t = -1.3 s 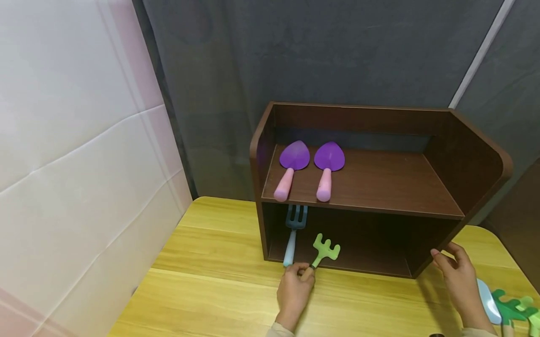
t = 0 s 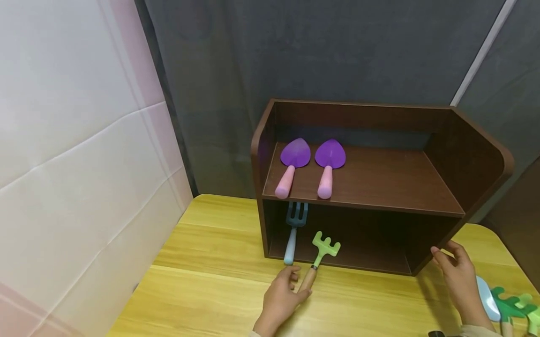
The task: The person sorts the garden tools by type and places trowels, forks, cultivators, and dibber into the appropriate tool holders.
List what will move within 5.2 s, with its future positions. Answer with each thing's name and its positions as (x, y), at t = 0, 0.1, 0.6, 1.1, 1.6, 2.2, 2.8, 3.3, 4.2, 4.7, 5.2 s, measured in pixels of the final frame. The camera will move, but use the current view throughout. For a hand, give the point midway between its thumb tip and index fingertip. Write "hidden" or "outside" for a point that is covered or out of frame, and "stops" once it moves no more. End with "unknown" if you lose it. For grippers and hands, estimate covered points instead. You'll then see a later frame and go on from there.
light green three-prong fork with wooden handle: (316, 265) (316, 265) (316, 265) (316, 266) (317, 264) (321, 247) (322, 235) (322, 231) stops
left hand: (294, 278) (293, 280) (293, 295) (295, 296) (302, 298) (308, 274) (312, 260) (312, 255) (312, 253) (308, 248) (288, 240)

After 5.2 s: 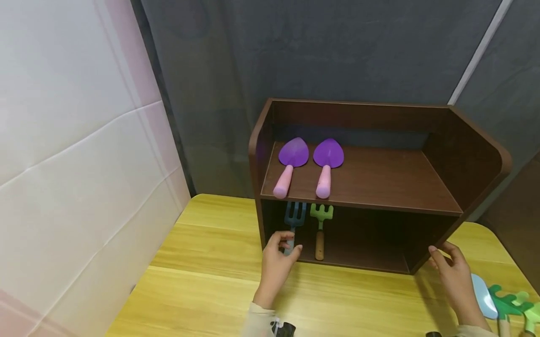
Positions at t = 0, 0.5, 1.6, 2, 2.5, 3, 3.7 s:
left hand: (286, 240) (261, 235) (254, 219) stops
right hand: (417, 242) (418, 243) (419, 244) (418, 245) (435, 249) (472, 261) (493, 282)

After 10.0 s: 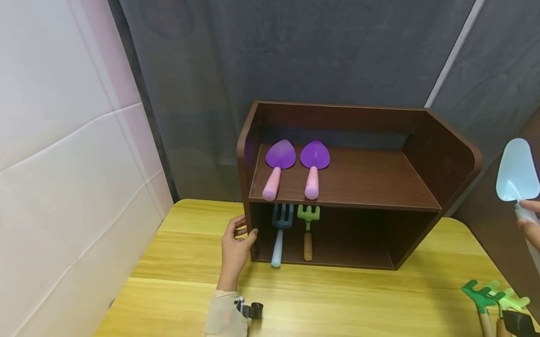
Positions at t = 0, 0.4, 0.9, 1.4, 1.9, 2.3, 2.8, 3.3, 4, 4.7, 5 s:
light blue trowel: hidden (495, 181) (438, 180) (402, 179) (390, 176) (388, 173) (383, 174) (383, 175) (384, 176) (384, 176) (381, 172)

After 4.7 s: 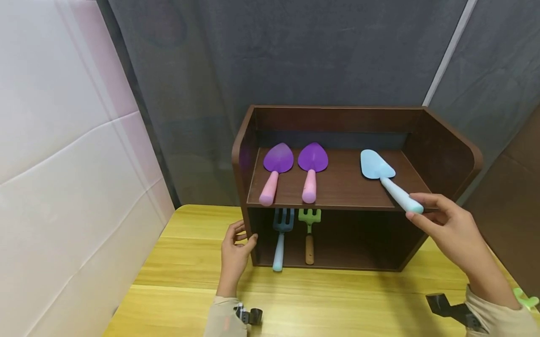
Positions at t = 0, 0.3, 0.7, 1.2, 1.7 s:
light blue trowel: (382, 177) (380, 173) (376, 168) stops
right hand: (396, 204) (394, 196) (385, 191) (385, 193) (418, 204)

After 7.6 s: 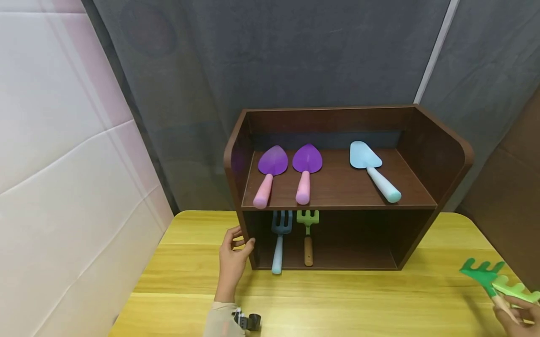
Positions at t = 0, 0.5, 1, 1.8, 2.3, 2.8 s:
dark green rake with pale wooden handle: hidden (477, 296) (460, 299) (412, 285) (391, 278) (374, 272)

